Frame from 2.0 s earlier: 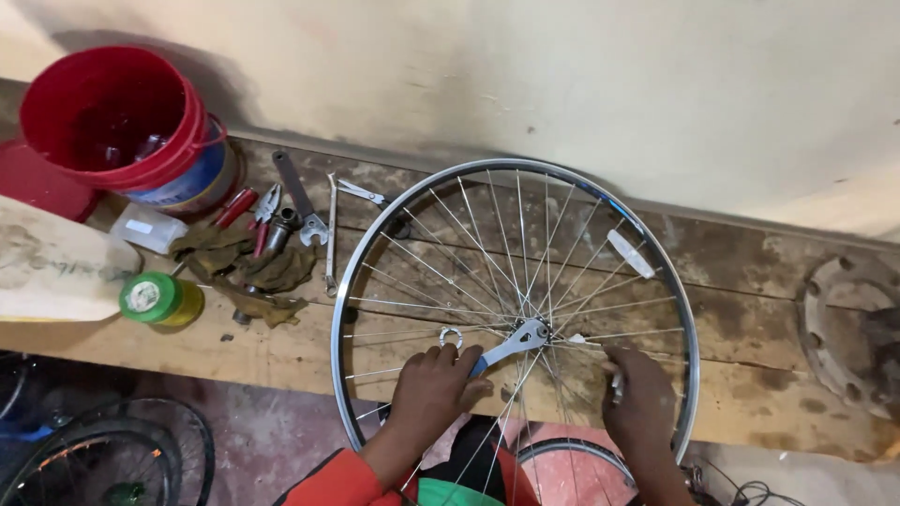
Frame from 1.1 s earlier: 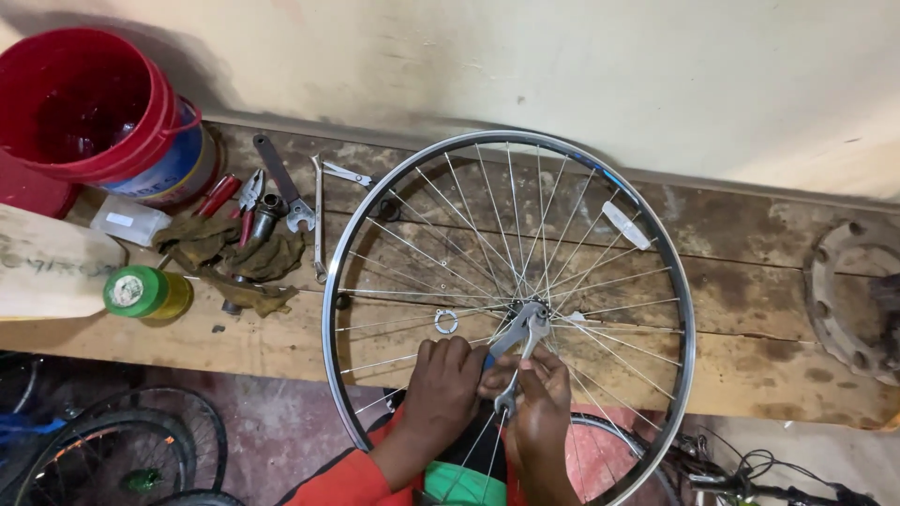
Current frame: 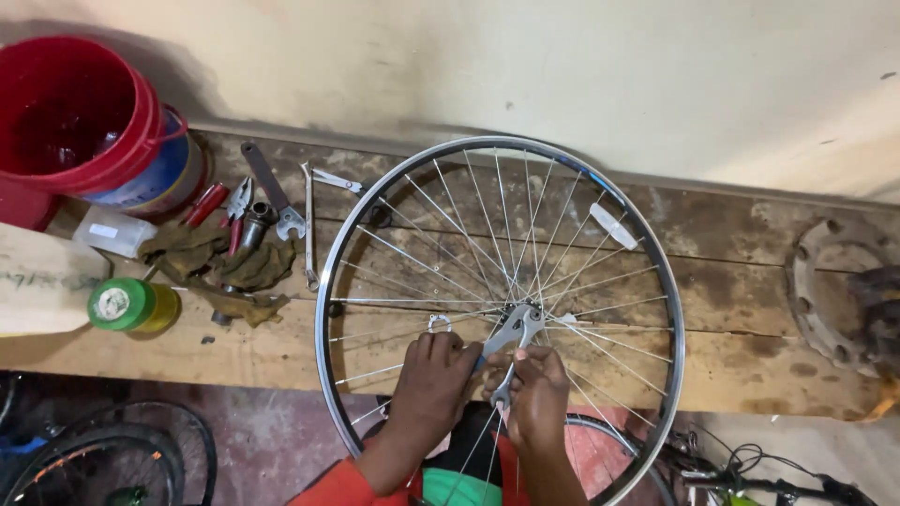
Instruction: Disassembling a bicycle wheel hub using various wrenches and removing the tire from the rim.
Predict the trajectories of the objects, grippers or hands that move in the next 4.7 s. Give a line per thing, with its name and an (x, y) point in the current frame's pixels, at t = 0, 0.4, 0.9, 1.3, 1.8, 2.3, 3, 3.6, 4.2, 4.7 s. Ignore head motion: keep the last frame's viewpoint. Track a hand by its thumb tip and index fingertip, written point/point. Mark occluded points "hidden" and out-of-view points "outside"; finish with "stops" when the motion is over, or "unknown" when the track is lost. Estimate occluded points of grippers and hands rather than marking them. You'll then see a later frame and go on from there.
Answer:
blue-handled cone wrench: (496, 340) (491, 347) (490, 341) (489, 343) (492, 337) (492, 335) (486, 313) stops
silver open-ended spanner: (515, 363) (517, 367) (522, 360) (519, 365) (558, 360) (565, 365) (577, 342) (558, 332) (562, 339) (562, 330)
left hand: (473, 377)/(478, 347) (480, 376)/(467, 348) (479, 376)/(460, 363) (483, 375)/(462, 369) (485, 365)/(470, 336) (482, 358)/(475, 339) (454, 333)/(473, 307) (458, 309)/(470, 291) (467, 317)/(469, 294) (448, 320)/(447, 302)
right hand: (516, 349)/(522, 355) (528, 347)/(509, 347) (533, 342)/(512, 352) (531, 344)/(508, 352) (561, 357)/(551, 357) (566, 360)/(553, 363) (567, 346)/(559, 329) (555, 339)/(548, 312) (566, 337)/(565, 320) (566, 337)/(568, 321)

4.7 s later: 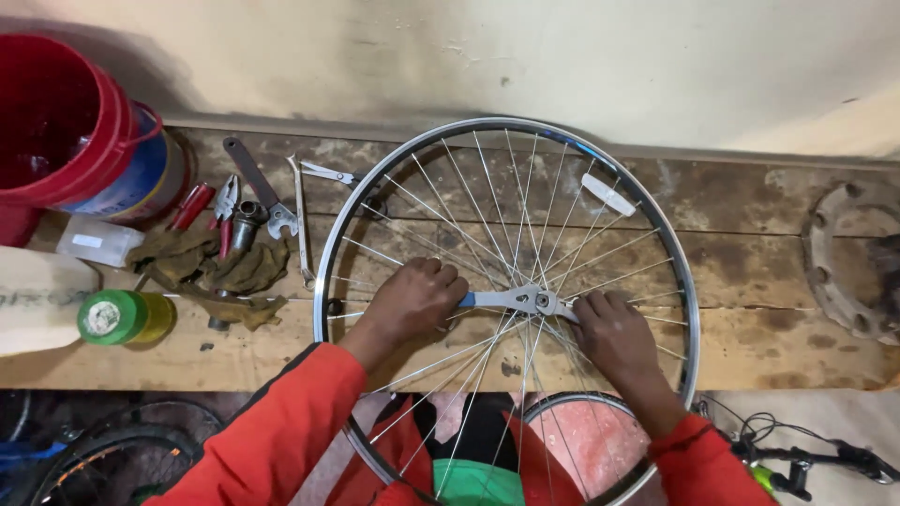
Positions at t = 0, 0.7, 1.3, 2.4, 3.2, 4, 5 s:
silver open-ended spanner: (571, 316) (576, 309) (657, 316) (555, 361) (568, 337) (585, 240) (558, 312)
left hand: (452, 313)/(450, 295) (480, 316)/(463, 294) (486, 315)/(478, 286) (502, 319)/(486, 293) (500, 316)/(488, 297) (501, 319)/(480, 303) (496, 316)/(478, 305)
right hand: (576, 323)/(577, 307) (570, 320)/(577, 303) (638, 312)/(630, 306) (553, 331)/(550, 344) (566, 326)/(553, 327) (576, 253)/(573, 243) (559, 322)/(545, 298)

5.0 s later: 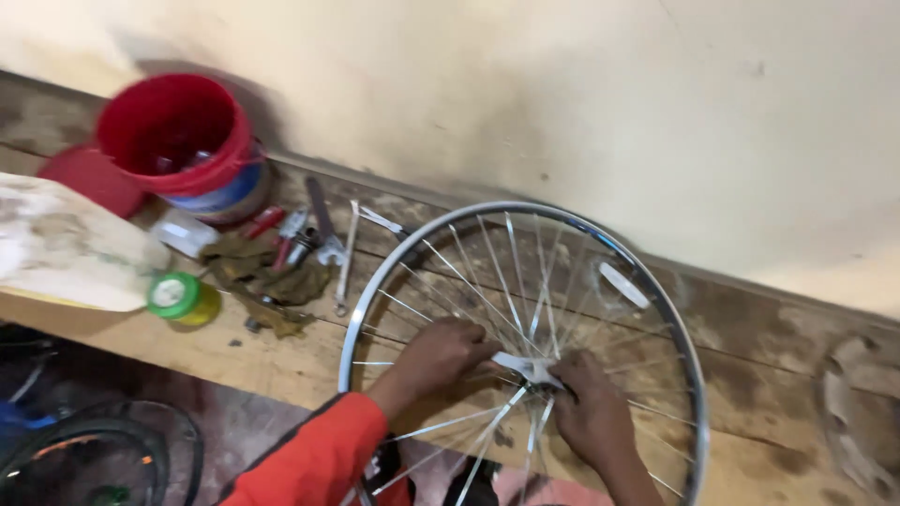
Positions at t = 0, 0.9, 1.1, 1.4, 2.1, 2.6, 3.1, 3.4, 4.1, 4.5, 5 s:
blue-handled cone wrench: (506, 361) (489, 362) (490, 358) (497, 356) (505, 355) (516, 353) (511, 351) (512, 352) (513, 348) (521, 346) (521, 346)
silver open-ended spanner: (560, 385) (551, 383) (558, 372) (572, 373) (594, 381) (570, 377) (561, 381) (562, 380) (601, 381) (594, 392) (591, 388)
left hand: (502, 371)/(487, 358) (500, 375)/(489, 357) (498, 370)/(485, 352) (500, 372)/(490, 354) (500, 375)/(493, 354) (502, 374)/(499, 350) (497, 375)/(500, 352) (497, 372)/(499, 351) (500, 373)/(501, 350) (553, 381)/(562, 367) (561, 392)/(552, 371)
right hand: (559, 395)/(550, 369) (559, 396)/(543, 371) (546, 377)/(560, 373) (546, 374)/(573, 370) (573, 377)/(579, 369) (544, 376)/(564, 361) (556, 389)/(551, 364) (548, 384)/(553, 363) (575, 369)/(587, 358) (572, 385)/(565, 376) (569, 384)/(563, 375)

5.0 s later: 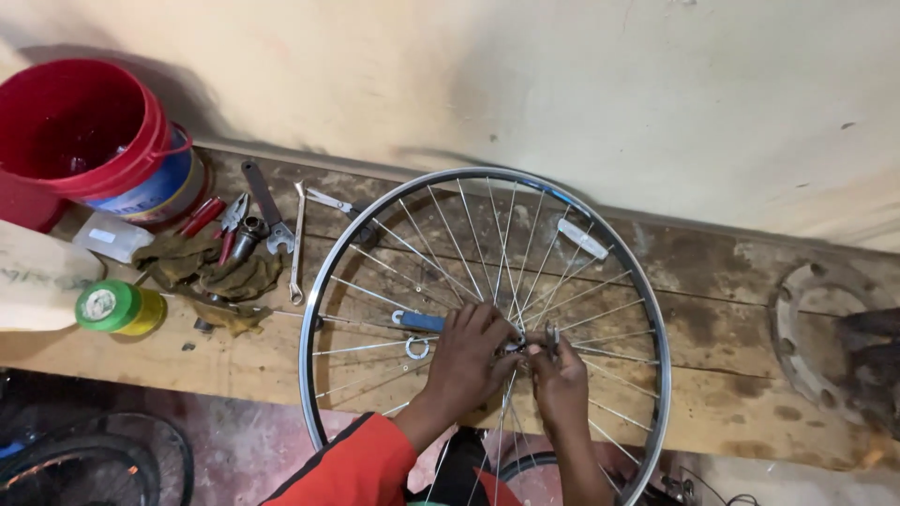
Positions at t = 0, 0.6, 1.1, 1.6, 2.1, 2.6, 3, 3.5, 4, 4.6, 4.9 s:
silver open-ended spanner: (553, 349) (552, 349) (552, 355) (558, 359) (613, 361) (618, 383) (619, 385) (627, 384) (623, 381) (594, 368) (578, 360)
small axle lock nut: (515, 344) (517, 340) (519, 340) (533, 341) (553, 337) (560, 349) (562, 354) (572, 360) (573, 361) (563, 361) (542, 352)
left hand: (522, 356)/(512, 337) (523, 344)/(515, 335) (530, 350)/(513, 329) (533, 333)/(532, 331) (540, 336)/(561, 333) (547, 346)/(547, 363) (549, 348)/(552, 370) (561, 370)/(559, 353) (566, 375)/(556, 355) (554, 374)/(562, 334) (545, 363)/(548, 340)
right hand: (531, 347)/(525, 338) (536, 348)/(528, 339) (539, 348)/(529, 339) (550, 346)/(541, 354) (571, 347)/(579, 332) (565, 365)/(573, 345) (574, 366)/(573, 358) (587, 366)/(570, 361) (585, 365)/(572, 353) (570, 366)/(543, 362) (553, 359)/(552, 396)

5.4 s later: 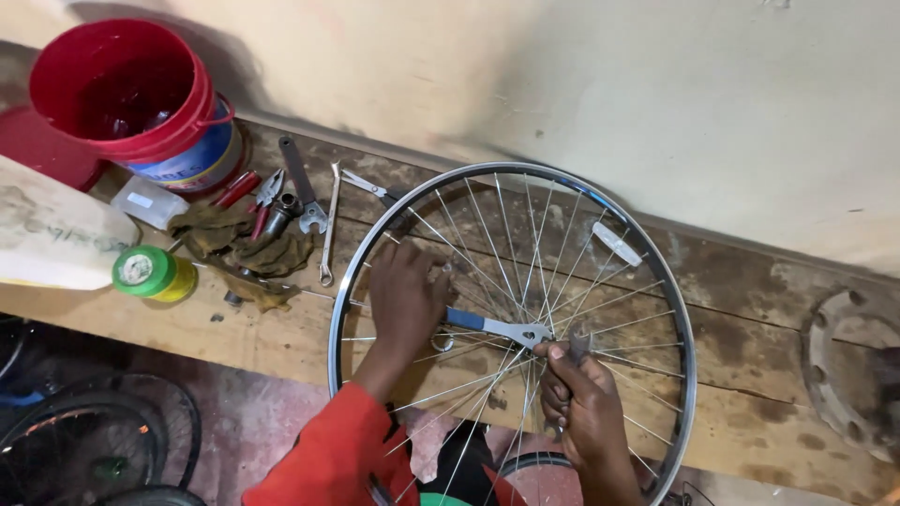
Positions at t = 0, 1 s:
silver open-ended spanner: (570, 379) (661, 384)
small axle lock nut: (526, 326) (450, 282)
left hand: (449, 271)/(442, 266) (539, 383)/(545, 339)
right hand: (554, 352)/(537, 350) (642, 380)/(624, 382)

